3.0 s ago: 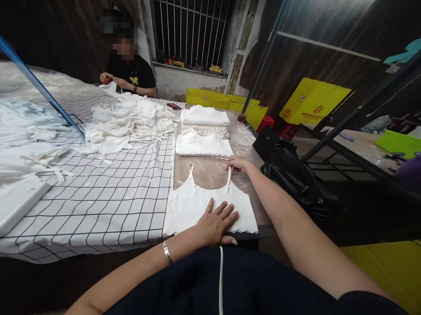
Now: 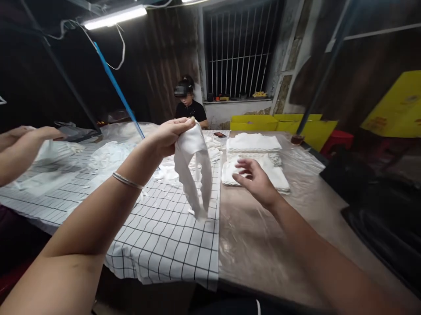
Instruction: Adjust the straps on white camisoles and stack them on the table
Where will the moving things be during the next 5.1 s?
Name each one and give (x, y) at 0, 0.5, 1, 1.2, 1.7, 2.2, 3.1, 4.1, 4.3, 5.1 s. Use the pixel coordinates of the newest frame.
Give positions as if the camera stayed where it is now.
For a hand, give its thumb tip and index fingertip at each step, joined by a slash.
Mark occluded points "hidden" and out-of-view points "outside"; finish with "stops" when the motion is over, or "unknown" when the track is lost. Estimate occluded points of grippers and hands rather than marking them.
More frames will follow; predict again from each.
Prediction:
white scalloped camisole: (193, 166) (258, 224) (261, 220) (259, 224) (258, 246) (262, 240) (271, 236) (291, 135) (286, 181) (280, 261)
left hand: (197, 121)/(194, 128) (243, 200)/(242, 193) (248, 186)/(254, 187) (243, 189)/(246, 194) (242, 266)/(242, 264) (252, 221)/(248, 226) (256, 221)/(255, 222) (247, 103)/(230, 120) (233, 183)/(232, 181) (232, 254)/(229, 243)
right hand: (232, 174)/(237, 162) (280, 215)/(278, 210) (271, 197)/(270, 192) (290, 209)/(287, 203) (289, 259)/(288, 250) (256, 229)/(256, 226) (279, 246)/(285, 235) (366, 132)/(373, 133) (367, 199)/(365, 196) (342, 290)/(336, 274)

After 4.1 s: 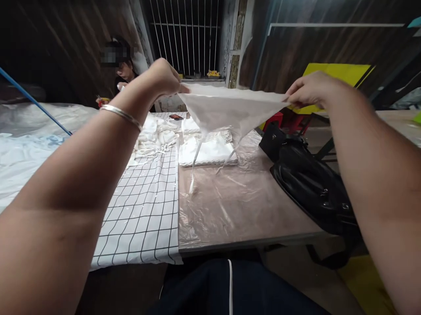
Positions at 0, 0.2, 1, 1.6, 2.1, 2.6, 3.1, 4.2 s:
white scalloped camisole: (230, 109) (229, 153) (229, 218) (226, 217) (231, 213) (255, 220) (223, 222) (223, 223)
left hand: (183, 74)/(172, 95) (184, 162)/(183, 162) (190, 226)/(187, 218) (192, 202)/(190, 205) (197, 235)/(202, 217) (211, 247)/(217, 224) (194, 254)/(205, 238) (218, 262)/(223, 228)
right hand: (279, 105)/(283, 105) (280, 156)/(279, 155) (266, 222)/(264, 213) (239, 224)/(237, 217) (268, 221)/(272, 222) (296, 220)/(298, 223) (270, 217)/(270, 218) (188, 189)/(198, 184)

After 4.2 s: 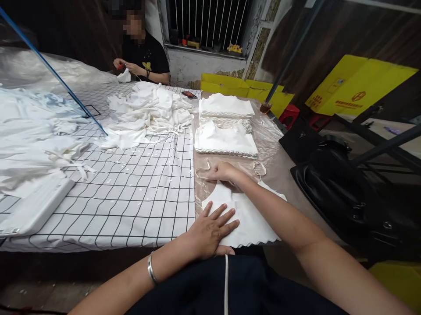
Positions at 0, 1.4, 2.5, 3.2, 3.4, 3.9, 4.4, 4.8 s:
white scalloped camisole: (242, 219) (255, 222) (247, 223) (250, 221) (250, 222) (249, 222) (239, 214) (237, 220)
left hand: (235, 256)/(239, 222) (234, 174)/(244, 173) (233, 210)/(228, 206) (232, 206)/(228, 211) (232, 206)/(228, 211) (237, 235)/(238, 212) (218, 239)/(230, 225) (252, 192)/(242, 198)
right hand: (204, 177)/(216, 173) (240, 224)/(236, 224) (244, 189)/(245, 191) (230, 202)/(234, 204) (230, 202)/(234, 204) (230, 186)/(230, 180) (218, 160)/(222, 157) (252, 217)/(249, 203)

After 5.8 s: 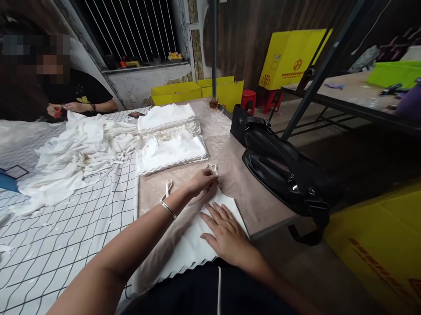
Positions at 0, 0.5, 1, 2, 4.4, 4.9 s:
white scalloped camisole: (191, 241) (186, 237) (187, 235) (196, 232) (193, 236) (172, 187)
left hand: (219, 179)/(218, 182) (212, 141)/(210, 138) (212, 143)/(221, 135) (211, 215)/(208, 213) (145, 253)/(134, 257) (119, 197)/(111, 196)
right hand: (202, 235)/(200, 215) (202, 235)/(199, 215) (214, 211)/(210, 204) (208, 196)/(214, 195) unknown

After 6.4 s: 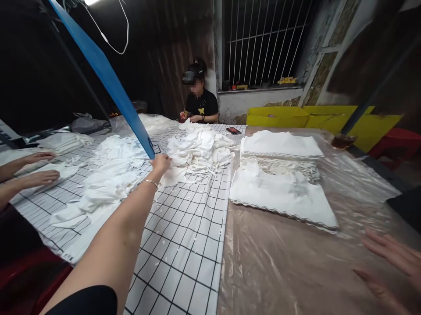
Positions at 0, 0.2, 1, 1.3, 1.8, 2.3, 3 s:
white scalloped camisole: (172, 173) (173, 163) (298, 299) outside outside outside outside
left hand: (171, 158)/(170, 159) (176, 136)/(177, 141) (289, 184)/(264, 196) (223, 283)/(214, 278) (272, 286)/(269, 276) (293, 285)/(272, 264) (250, 278)/(238, 266)

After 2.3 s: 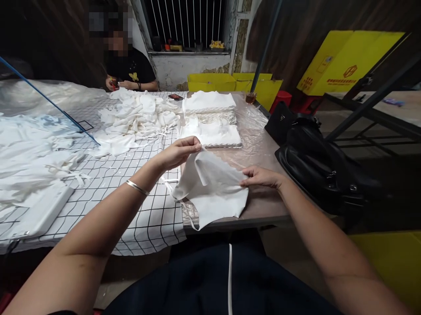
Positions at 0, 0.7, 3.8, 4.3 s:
white scalloped camisole: (212, 187) (226, 159) (238, 185) (227, 195)
left hand: (205, 150)/(199, 152) (184, 153)/(181, 157) (204, 202)/(207, 203) (203, 183)/(197, 190)
right hand: (239, 185)/(234, 183) (276, 141)/(276, 147) unknown

